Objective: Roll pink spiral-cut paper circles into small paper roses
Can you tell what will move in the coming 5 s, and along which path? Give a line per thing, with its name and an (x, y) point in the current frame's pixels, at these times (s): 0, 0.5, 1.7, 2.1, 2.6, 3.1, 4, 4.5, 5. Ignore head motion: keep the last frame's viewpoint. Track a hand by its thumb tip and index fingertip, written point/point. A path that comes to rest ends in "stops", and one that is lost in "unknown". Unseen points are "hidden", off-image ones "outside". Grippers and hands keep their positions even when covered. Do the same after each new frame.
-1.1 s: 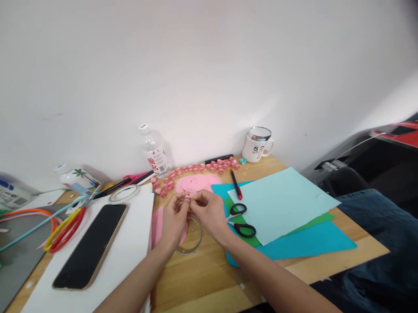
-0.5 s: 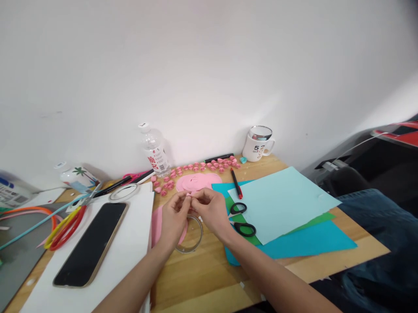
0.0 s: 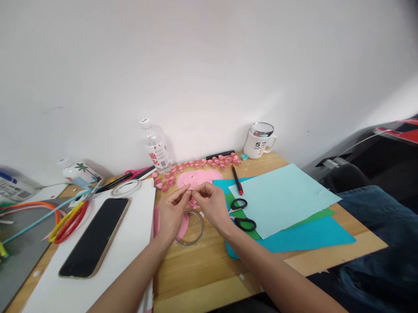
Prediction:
small pink paper rose: (191, 190) (188, 189) (175, 184) (172, 182) (170, 182) (171, 183) (185, 188) (202, 198) (197, 195)
thin roll of white tape: (189, 228) (187, 229) (188, 204) (185, 201) (184, 201) (184, 202) (190, 209) (192, 224) (192, 224)
black-handled scissors: (239, 215) (239, 215) (232, 215) (234, 216) (231, 230) (209, 222) (235, 208) (232, 216) (229, 216)
left hand: (192, 192)/(191, 186) (190, 192)/(189, 184) (179, 187)/(173, 180) (175, 185)/(169, 180) (173, 185)/(168, 180) (173, 185)/(168, 180) (187, 193)/(188, 185) (204, 201)/(206, 198) (200, 198)/(201, 193)
right hand: (194, 193)/(193, 195) (203, 238)/(199, 243) (243, 218)/(229, 214) (244, 216)/(227, 214) (238, 229)/(223, 211) (200, 232)/(204, 219) (243, 213)/(228, 208) (231, 207)/(230, 212) (226, 208)/(228, 214)

